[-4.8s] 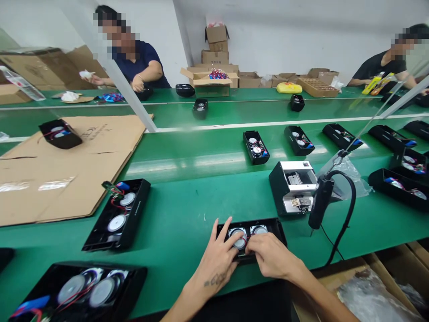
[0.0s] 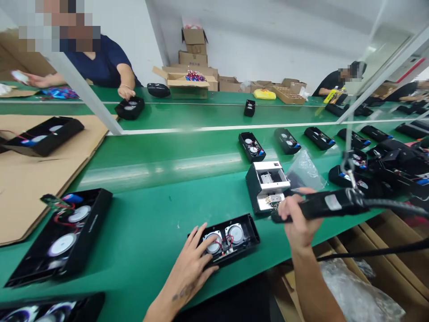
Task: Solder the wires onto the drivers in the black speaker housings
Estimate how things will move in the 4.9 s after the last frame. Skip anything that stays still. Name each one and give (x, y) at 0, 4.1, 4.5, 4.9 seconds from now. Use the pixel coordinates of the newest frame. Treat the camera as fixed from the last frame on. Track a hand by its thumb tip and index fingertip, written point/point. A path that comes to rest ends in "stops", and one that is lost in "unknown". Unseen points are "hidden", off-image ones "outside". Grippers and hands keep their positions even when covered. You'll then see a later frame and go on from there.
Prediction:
black speaker housing with two drivers: (225, 241) (226, 145) stops
black speaker housing with two drivers: (54, 310) (150, 255) (212, 251) (214, 245)
black hanging electric screwdriver: (318, 206) (283, 198) stops
left hand: (217, 260)/(214, 260) (192, 249)/(195, 235) unknown

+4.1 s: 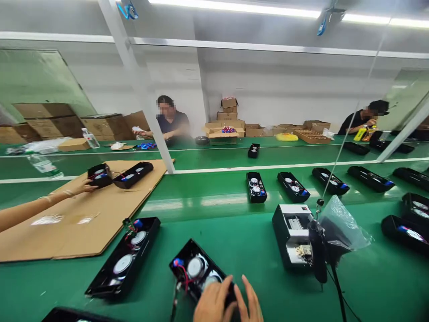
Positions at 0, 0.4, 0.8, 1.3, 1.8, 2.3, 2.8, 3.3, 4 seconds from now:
black speaker housing with two drivers: (203, 276) (247, 297) (253, 298) (252, 292) stops
black hanging electric screwdriver: (318, 251) (318, 251) (318, 251) (318, 251) (318, 251) (318, 251) (318, 251) (318, 251) (327, 252)

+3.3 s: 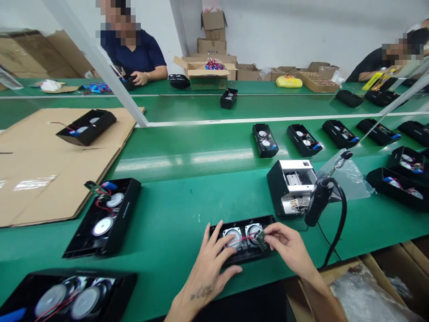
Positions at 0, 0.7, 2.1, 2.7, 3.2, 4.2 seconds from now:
black hanging electric screwdriver: (318, 203) (321, 205) (293, 232) (278, 250) (307, 259) (326, 202)
left hand: (237, 263)/(237, 252) (247, 268)/(262, 242) (239, 216)/(237, 219) (218, 221)/(221, 218) (214, 251)/(218, 248) (219, 246)/(222, 250)
right hand: (263, 237)/(262, 237) (305, 199)/(313, 198) (282, 229)/(282, 231) (254, 246)/(259, 246) (290, 253)/(291, 254) (306, 240)/(316, 235)

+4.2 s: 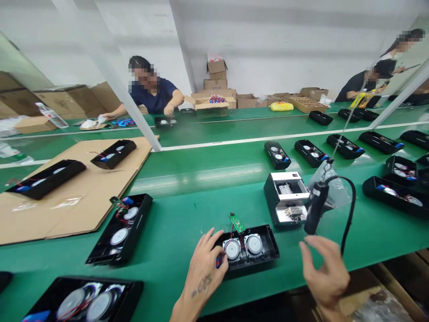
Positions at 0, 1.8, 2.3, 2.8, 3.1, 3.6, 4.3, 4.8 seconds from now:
black speaker housing with two drivers: (245, 250) (239, 251) (241, 249) (248, 249) (245, 251) (246, 240) (243, 235) (244, 239)
right hand: (297, 242)/(303, 237) (245, 248)/(236, 231) (252, 242)/(244, 242) (251, 264)/(239, 270) (250, 272)/(237, 269) (243, 254)/(235, 254) (238, 247)/(231, 240) (244, 243)/(237, 232)

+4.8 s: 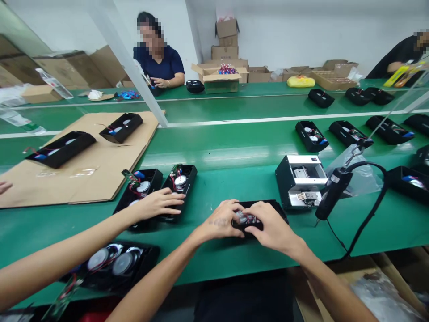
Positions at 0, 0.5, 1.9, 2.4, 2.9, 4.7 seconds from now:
black hanging electric screwdriver: (333, 193) (338, 208) (335, 227) (348, 222) (360, 218) (272, 245)
left hand: (244, 241)/(240, 233) (243, 246)/(239, 241) (250, 243)/(246, 238) (249, 246)/(247, 238) (250, 242)/(245, 237) (251, 240)/(253, 232)
right hand: (254, 222)/(248, 212) (319, 199)/(328, 197) (301, 219)/(308, 213) unknown

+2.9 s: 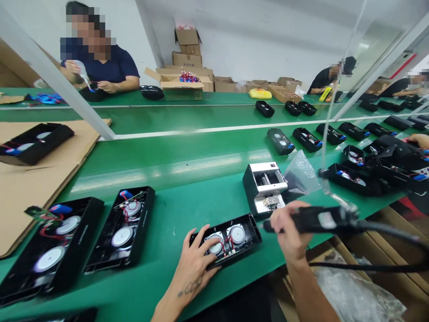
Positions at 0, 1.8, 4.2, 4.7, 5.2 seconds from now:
black speaker housing with two drivers: (225, 241) (220, 246) (224, 154) stops
black speaker housing with two drivers: (122, 229) (122, 229) (163, 218) (190, 238) (220, 260)
black hanging electric screwdriver: (308, 220) (236, 267) (286, 201) stops
left hand: (221, 264)/(215, 261) (222, 261)/(224, 251) (162, 240)/(158, 226) (141, 257)/(132, 240) (209, 283)/(213, 273)
right hand: (288, 201)/(298, 201) (202, 274)/(208, 271) unknown

